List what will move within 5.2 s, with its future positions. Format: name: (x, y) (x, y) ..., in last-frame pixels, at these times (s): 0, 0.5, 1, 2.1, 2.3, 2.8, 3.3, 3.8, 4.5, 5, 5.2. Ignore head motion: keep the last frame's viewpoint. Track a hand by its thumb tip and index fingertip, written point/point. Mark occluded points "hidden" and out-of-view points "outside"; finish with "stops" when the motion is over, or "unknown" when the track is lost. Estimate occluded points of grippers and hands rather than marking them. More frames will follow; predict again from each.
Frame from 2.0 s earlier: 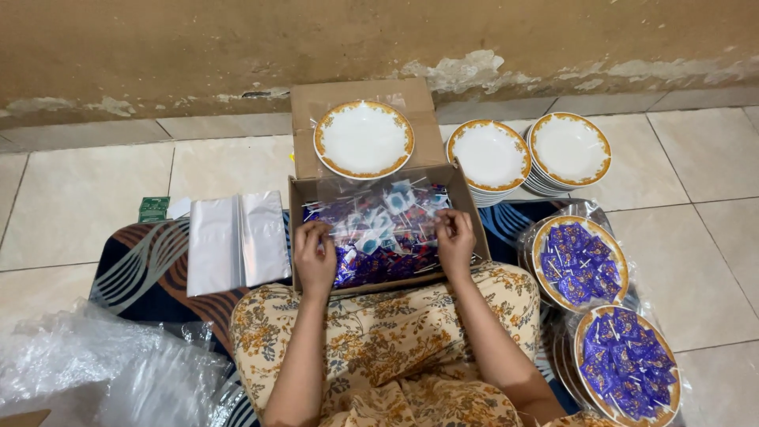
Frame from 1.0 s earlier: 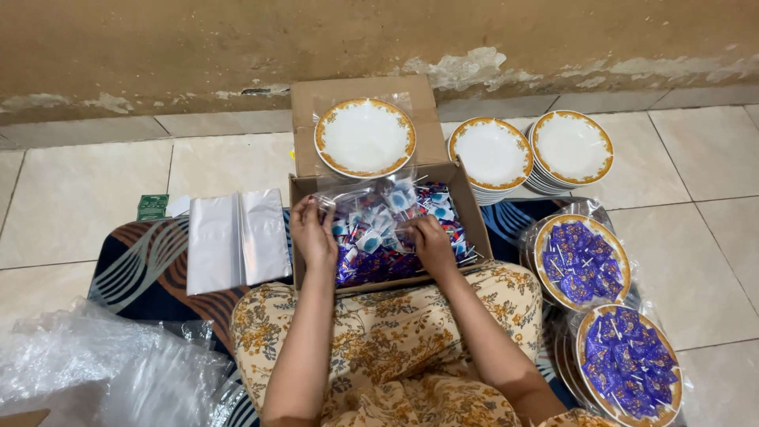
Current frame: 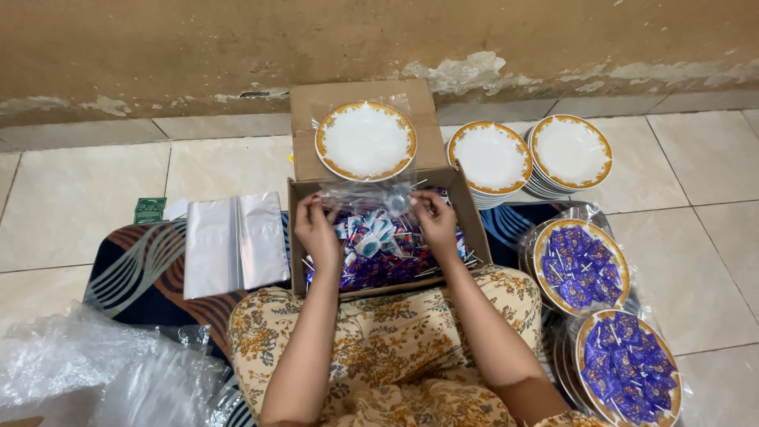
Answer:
left hand: (318, 199)/(322, 195) (345, 210)/(348, 204) (327, 190)/(324, 193) (322, 217)/(318, 211) (321, 210)/(314, 209) (311, 194)/(317, 188) (342, 200)/(334, 184) (326, 216)/(327, 196) (313, 206)/(311, 216) (313, 203)/(305, 219) (318, 205)/(314, 212)
right hand: (411, 201)/(411, 191) (428, 191)/(429, 199) (427, 184)/(433, 196) (419, 197)/(422, 173) (417, 196)/(421, 166) (425, 185)/(425, 169) (415, 188)/(420, 180) (436, 191)/(435, 179) (434, 192)/(435, 187) (434, 190)/(438, 187) (436, 194)/(434, 193)

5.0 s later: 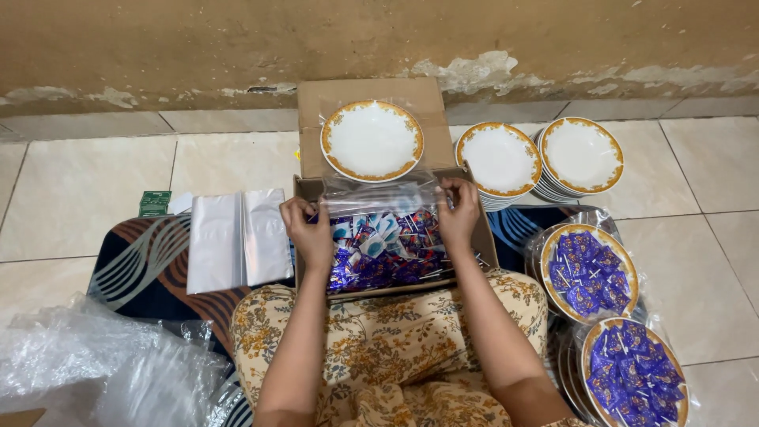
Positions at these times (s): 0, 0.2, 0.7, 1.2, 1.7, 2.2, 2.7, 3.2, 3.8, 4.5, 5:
left hand: (320, 202)/(310, 218) (324, 204)/(320, 210) (322, 211)/(321, 208) (328, 223)/(337, 213) (326, 172)/(329, 177) (333, 175)/(341, 189) (369, 204)/(346, 186) (351, 209)/(336, 185) (338, 202)/(334, 187) (341, 220)/(336, 207) (332, 193)/(330, 196)
right hand: (442, 191)/(446, 188) (444, 196)/(442, 194) (433, 203)/(441, 201) (427, 189)/(426, 187) (415, 182)/(425, 198) (435, 176)/(438, 194) (449, 169)/(434, 179) (438, 187)/(438, 174) (432, 192)/(431, 171) (439, 182)/(441, 167) (423, 174)/(429, 181)

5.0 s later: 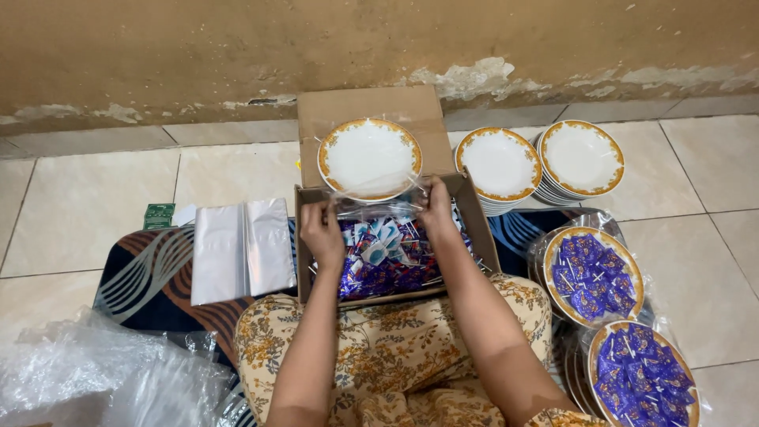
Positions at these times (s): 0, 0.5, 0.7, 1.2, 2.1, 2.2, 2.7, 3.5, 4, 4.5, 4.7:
white plate with gold floral rim: (369, 160) (370, 166) (368, 171) (370, 170) (368, 166) (369, 167) (369, 163) (370, 174) (371, 178) (371, 174) (367, 165)
left hand: (332, 202)/(330, 206) (325, 192)/(325, 197) (327, 199)/(327, 199) (327, 190)/(334, 204) (327, 210)/(321, 199) (335, 202)/(327, 194) (330, 214)/(327, 195) (340, 215)/(337, 219) (325, 204)/(328, 209) (328, 193)/(327, 194) (331, 191)/(315, 187)
right hand: (422, 181)/(428, 188) (415, 193)/(420, 202) (422, 191)/(431, 199) (423, 178)/(424, 187) (431, 187)/(428, 178) (430, 188)/(428, 175) (436, 193)/(434, 176) (420, 186)/(430, 197) (419, 190)/(431, 200) (420, 182)/(419, 185) (426, 176)/(430, 172)

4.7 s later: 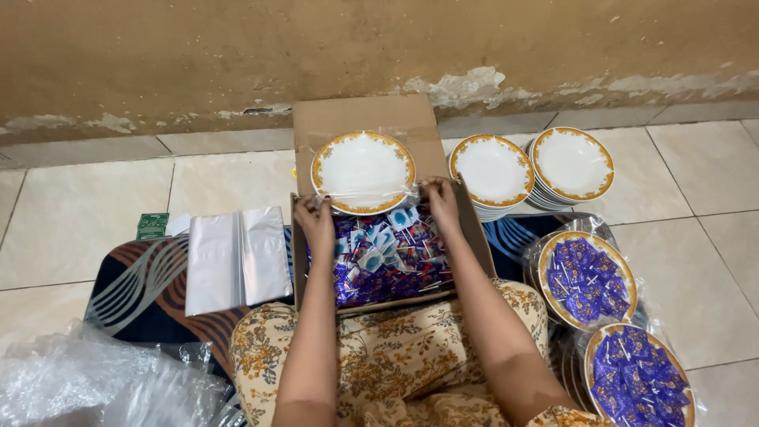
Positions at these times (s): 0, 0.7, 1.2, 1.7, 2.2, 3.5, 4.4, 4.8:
left hand: (328, 199)/(312, 195) (346, 205)/(338, 168) (311, 198)/(318, 187) (302, 201)/(307, 196) (305, 198)/(306, 195) (326, 218)/(326, 202) (328, 203)/(329, 200) (333, 203)/(334, 189)
right hand: (422, 183)/(426, 180) (380, 197)/(389, 164) (406, 185)/(411, 173) (414, 191)/(413, 182) (407, 191)/(415, 178) (417, 189)/(416, 178) (416, 184)/(427, 186) (404, 192)/(400, 176)

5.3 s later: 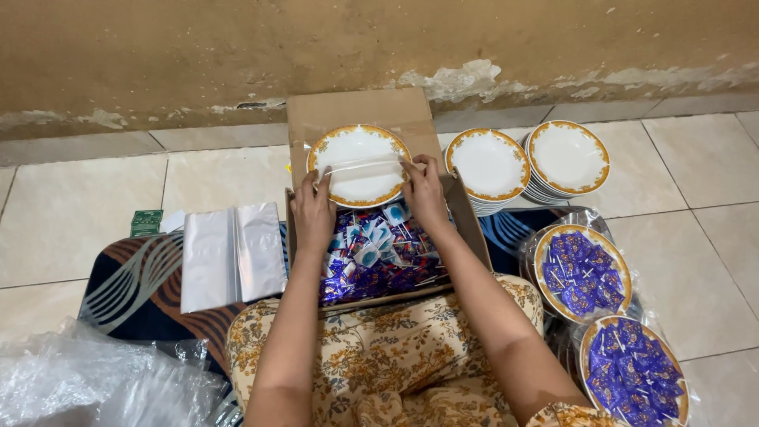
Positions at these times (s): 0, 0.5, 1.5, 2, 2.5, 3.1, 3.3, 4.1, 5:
purple-wrapped lollipop: hidden hidden (411, 225) (420, 215) (380, 172) (370, 153) (363, 149) stops
purple-wrapped lollipop: hidden hidden hidden hidden hidden hidden hidden (361, 240) (352, 147)
left hand: (327, 202)/(328, 174) (322, 199)/(337, 185) (355, 257)/(353, 253) (338, 245)/(336, 243) (341, 246)/(337, 244) (333, 241)/(328, 244) (328, 238)/(324, 233) (331, 234)/(329, 228) (323, 238)/(327, 232)
right hand: (408, 184)/(402, 163) (405, 190)/(397, 167) (399, 228)/(410, 212) (415, 220)/(419, 206) (387, 194)/(393, 178) (352, 180)/(363, 170) (350, 174)/(364, 171) (367, 243)/(362, 243) (355, 178)/(361, 178)

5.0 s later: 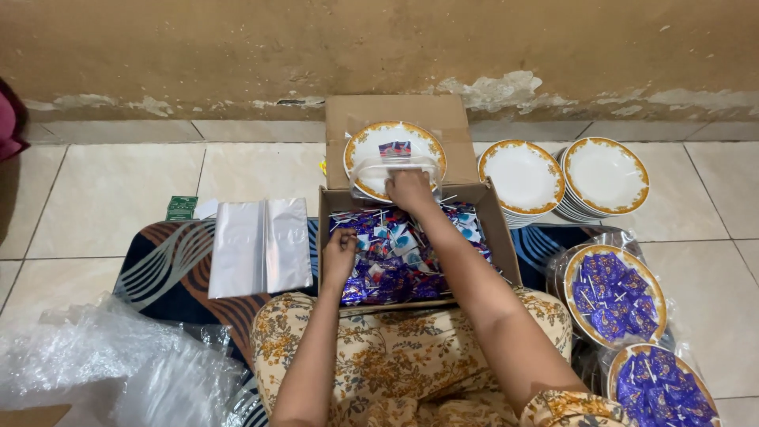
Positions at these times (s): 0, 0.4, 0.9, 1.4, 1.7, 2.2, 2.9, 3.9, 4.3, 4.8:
purple-wrapped lollipop: hidden hidden hidden (409, 238) (394, 248) (399, 251) (394, 184) (378, 159) stops
left hand: (352, 238)/(355, 233) (354, 241)/(358, 237) (356, 241)/(359, 237) (364, 245)/(368, 239) (381, 249)/(382, 236) (363, 238)/(364, 234) (354, 238)/(356, 235) (387, 242)/(371, 234) (379, 237)/(378, 231) (376, 245)/(381, 234)
right hand: (388, 182)/(394, 182) (404, 196)/(405, 186) (411, 259)/(403, 245) (406, 241)/(406, 231) (388, 256)/(387, 223) (396, 250)/(395, 246) (410, 197)/(406, 194) (409, 229)/(402, 225) (411, 231)/(400, 215) (401, 238)/(397, 233)

